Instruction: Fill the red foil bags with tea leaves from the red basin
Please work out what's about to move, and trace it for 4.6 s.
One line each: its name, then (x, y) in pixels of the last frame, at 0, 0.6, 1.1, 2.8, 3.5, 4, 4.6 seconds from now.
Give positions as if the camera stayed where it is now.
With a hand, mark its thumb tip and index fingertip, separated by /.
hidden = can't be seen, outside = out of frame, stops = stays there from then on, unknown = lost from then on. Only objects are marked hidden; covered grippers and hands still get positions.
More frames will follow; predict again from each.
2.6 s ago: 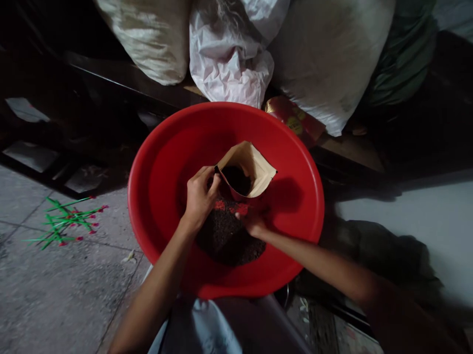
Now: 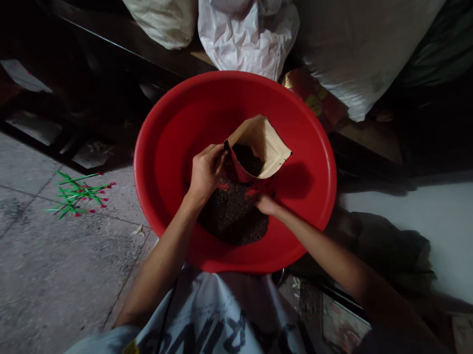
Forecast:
left hand: (227, 152)/(230, 158) (227, 152)/(231, 156) (227, 152)/(231, 156) (229, 154)/(231, 158) (227, 156)/(238, 149) stops
right hand: (250, 203)/(249, 206) (253, 197)/(250, 191) (250, 198)/(248, 194) (223, 235)/(228, 214) (261, 208)/(261, 194) unknown

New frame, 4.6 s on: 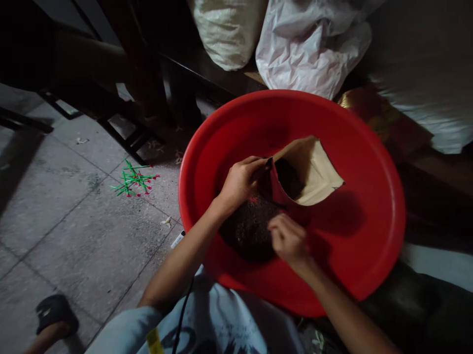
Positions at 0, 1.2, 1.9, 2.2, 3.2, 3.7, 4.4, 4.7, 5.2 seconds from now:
red foil bag: (303, 177) (290, 168) (299, 172) (298, 173) (292, 171) (300, 176) (294, 183) (281, 218) (288, 215)
left hand: (266, 169)/(276, 167) (264, 170)/(270, 174) (267, 164)/(269, 170) (268, 164)/(271, 168) (263, 168)/(271, 169) (260, 165)/(271, 160) (267, 175)/(270, 175) (255, 197)/(254, 192) (257, 191)/(252, 196)
right hand: (277, 224)/(269, 227) (327, 186)/(315, 175) (359, 184)/(346, 177) (271, 200)/(277, 192) (328, 178)/(334, 144) (336, 201)/(336, 197) (329, 196)/(315, 194) (335, 218)/(325, 219) (338, 213)/(325, 219)

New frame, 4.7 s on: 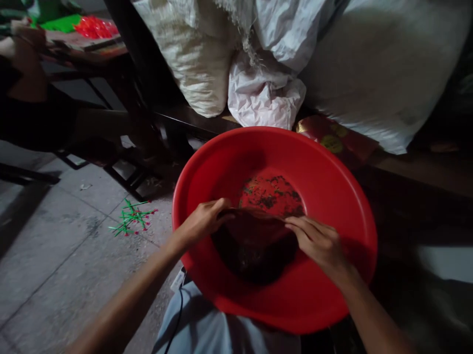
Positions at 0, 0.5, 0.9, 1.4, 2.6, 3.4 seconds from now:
red foil bag: (256, 228) (264, 225) (253, 228) (246, 230) (292, 228) (254, 220)
left hand: (233, 214)/(233, 209) (235, 208)/(232, 213) (233, 212)/(235, 217) (230, 220)/(233, 220) (224, 215)/(229, 221) (218, 214)/(220, 213)
right hand: (299, 221)/(291, 223) (303, 217)/(294, 224) (279, 218)/(275, 230) (270, 220)/(265, 227) (238, 222)/(237, 218) (439, 264)/(412, 254)

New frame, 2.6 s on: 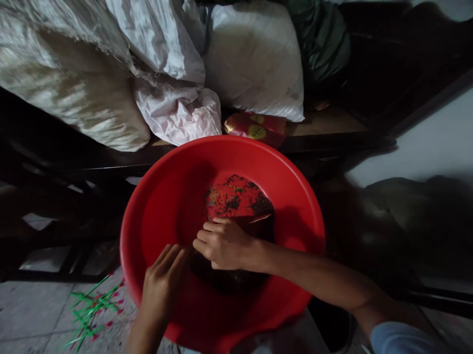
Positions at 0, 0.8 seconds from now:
red foil bag: (253, 228) (218, 242)
left hand: (185, 258)/(193, 259) (177, 260)/(179, 258)
right hand: (203, 254)/(201, 250) (347, 198)/(333, 198)

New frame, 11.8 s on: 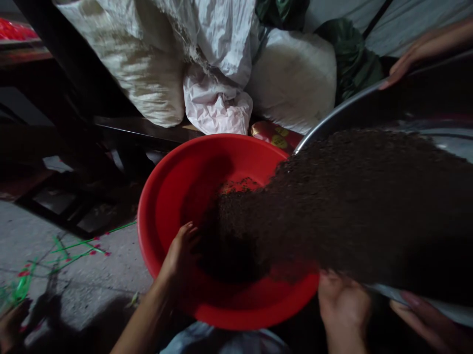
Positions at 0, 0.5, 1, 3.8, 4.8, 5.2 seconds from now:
red foil bag: (276, 137) (276, 137) hidden (302, 72) (223, 177) (233, 161)

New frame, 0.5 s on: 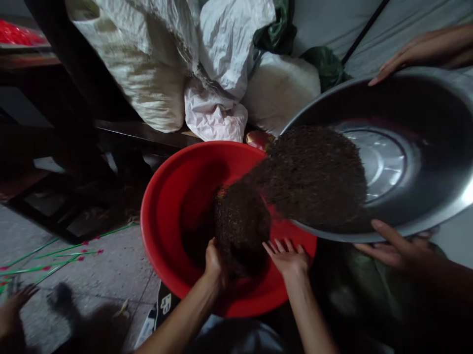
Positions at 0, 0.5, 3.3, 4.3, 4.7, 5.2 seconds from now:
red foil bag: (259, 141) hidden (287, 101) (223, 180) (232, 167) (230, 158)
right hand: (296, 242)/(286, 233) (298, 229)/(290, 224) (272, 150)/(273, 158) (238, 204)/(237, 197) (263, 158)/(263, 153) (243, 157)/(241, 148)

